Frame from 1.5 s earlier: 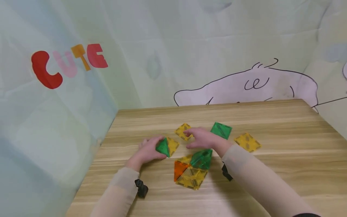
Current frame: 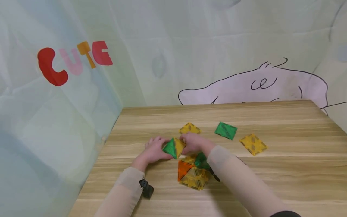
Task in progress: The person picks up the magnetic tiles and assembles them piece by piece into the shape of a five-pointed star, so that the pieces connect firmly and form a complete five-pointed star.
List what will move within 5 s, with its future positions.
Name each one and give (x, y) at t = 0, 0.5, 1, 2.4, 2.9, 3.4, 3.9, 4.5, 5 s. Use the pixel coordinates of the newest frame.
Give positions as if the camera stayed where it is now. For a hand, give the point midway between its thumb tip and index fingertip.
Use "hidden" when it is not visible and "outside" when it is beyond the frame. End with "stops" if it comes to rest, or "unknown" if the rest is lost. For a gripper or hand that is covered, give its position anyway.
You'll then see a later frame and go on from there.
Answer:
green and yellow magnetic tile pair: (174, 148) (174, 147) (177, 143) (188, 153) stops
left hand: (166, 148) (167, 145) (167, 138) (176, 143) (177, 143) (177, 137) (178, 132) stops
right hand: (174, 145) (173, 141) (177, 138) (186, 144) (187, 144) (190, 138) (192, 133) stops

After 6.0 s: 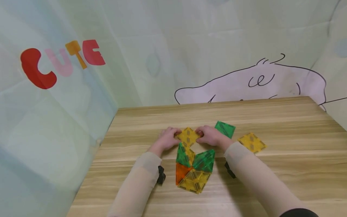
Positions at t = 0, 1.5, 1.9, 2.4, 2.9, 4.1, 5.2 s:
yellow magnetic tile pair: (188, 137) (189, 138) (186, 147) (181, 155) (177, 161) (174, 168) (177, 170)
left hand: (175, 136) (172, 136) (170, 144) (167, 145) (163, 151) (159, 163) (163, 166)
right hand: (189, 136) (188, 132) (184, 141) (178, 147) (173, 151) (192, 147) (203, 154)

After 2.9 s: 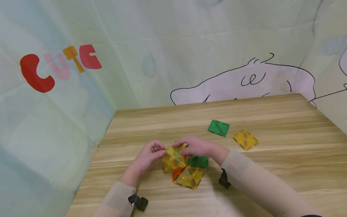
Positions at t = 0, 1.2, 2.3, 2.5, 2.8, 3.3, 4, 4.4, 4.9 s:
green and yellow magnetic tile pair: (180, 154) (180, 154) (184, 151) (186, 148) (187, 140) (186, 134) stops
yellow magnetic tile pair: (173, 159) (170, 166) (173, 168) (174, 165) (175, 153) (175, 148) stops
yellow magnetic tile pair: (246, 139) (246, 139) (246, 139) (246, 139) (246, 139) (246, 139) (243, 138) (242, 143) (235, 152)
multicolored magnetic tile star base: (189, 171) (189, 171) (191, 170) (192, 168) (192, 158) (192, 152) (188, 152) stops
left hand: (159, 150) (155, 161) (159, 165) (161, 160) (163, 148) (162, 143) (162, 138) (164, 134) (183, 136)
right hand: (169, 150) (187, 145) (198, 152) (200, 150) (200, 143) (199, 135) (233, 136) (233, 143) (226, 152)

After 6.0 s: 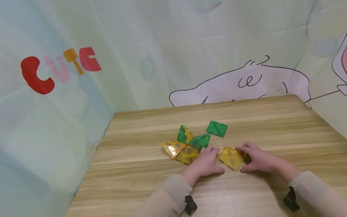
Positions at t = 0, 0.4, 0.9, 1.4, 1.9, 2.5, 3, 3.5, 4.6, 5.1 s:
yellow magnetic tile pair: (231, 157) (231, 159) (231, 160) (227, 156) (211, 153) (200, 154) (198, 157) (198, 157) (203, 154) (205, 151)
left hand: (215, 158) (218, 159) (218, 161) (215, 156) (202, 148) (190, 151) (188, 153) (188, 152) (172, 144) (168, 147)
right hand: (230, 158) (228, 159) (228, 157) (223, 149) (207, 147) (198, 149) (196, 151) (197, 152) (203, 148) (204, 146)

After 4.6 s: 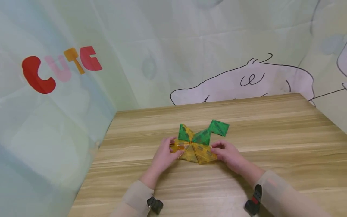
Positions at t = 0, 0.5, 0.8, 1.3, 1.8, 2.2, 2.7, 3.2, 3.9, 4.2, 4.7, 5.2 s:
yellow magnetic tile pair: (179, 146) (179, 149) (181, 150) (184, 150) stops
yellow magnetic tile pair: (204, 153) (206, 151) (208, 151) (211, 150) (212, 150) (212, 149) (215, 150) (213, 148) stops
green magnetic tile pair: (219, 128) (219, 128) (219, 128) (219, 128) (219, 127) (222, 129) (228, 133) (233, 136) (240, 144) (243, 150) (248, 158) (248, 160)
multicolored magnetic tile star base: (191, 149) (191, 147) (193, 147) (196, 146) (196, 144) (196, 145) (199, 146) (202, 147) stops
left hand: (173, 143) (169, 146) (171, 148) (174, 151) (174, 149) (176, 149) (179, 149) (179, 150) (201, 141) (218, 145) (232, 159) (232, 161)
right hand: (204, 148) (205, 146) (205, 146) (207, 146) (215, 132) (218, 136) (224, 136) (229, 140) (235, 145) (237, 151) (240, 159) (242, 160)

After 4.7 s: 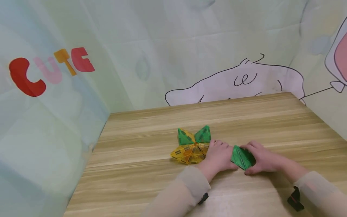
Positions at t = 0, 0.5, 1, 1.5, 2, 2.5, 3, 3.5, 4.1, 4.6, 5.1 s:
green magnetic tile pair: (242, 157) (242, 159) (244, 158) (246, 149) (230, 144) (208, 149) (199, 154) stops
left hand: (227, 158) (227, 160) (229, 160) (233, 150) (222, 145) (200, 149) (192, 154) stops
right hand: (235, 158) (237, 159) (238, 153) (240, 143) (225, 140) (204, 147) (197, 152) (196, 157) (193, 157) stops

